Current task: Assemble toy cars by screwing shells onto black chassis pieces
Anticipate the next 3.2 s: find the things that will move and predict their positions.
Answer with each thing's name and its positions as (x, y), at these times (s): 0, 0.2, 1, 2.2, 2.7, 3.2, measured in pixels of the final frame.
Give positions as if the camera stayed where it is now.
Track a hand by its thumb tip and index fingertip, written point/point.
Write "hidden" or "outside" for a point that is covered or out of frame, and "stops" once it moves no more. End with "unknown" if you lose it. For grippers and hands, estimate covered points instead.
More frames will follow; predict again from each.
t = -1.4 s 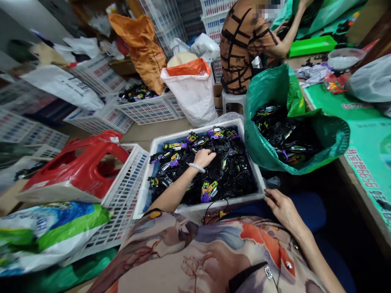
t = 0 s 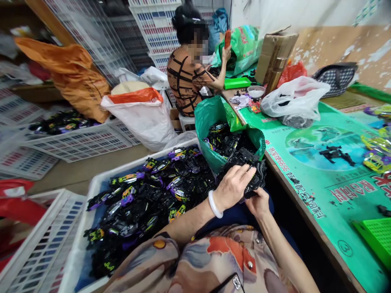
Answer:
bunch of black toy car pieces: hidden hidden hidden (140, 216) (134, 219) (149, 200)
left hand: (247, 179)/(256, 169) (244, 179)/(253, 170) (207, 153)/(209, 151) (159, 218)/(152, 214) (155, 220)/(150, 220) (170, 205)/(165, 205)
right hand: (250, 187)/(249, 178) (251, 188)/(251, 180) (244, 160)/(250, 149) (237, 189)/(236, 176) (232, 194)/(231, 184) (223, 197)/(224, 189)

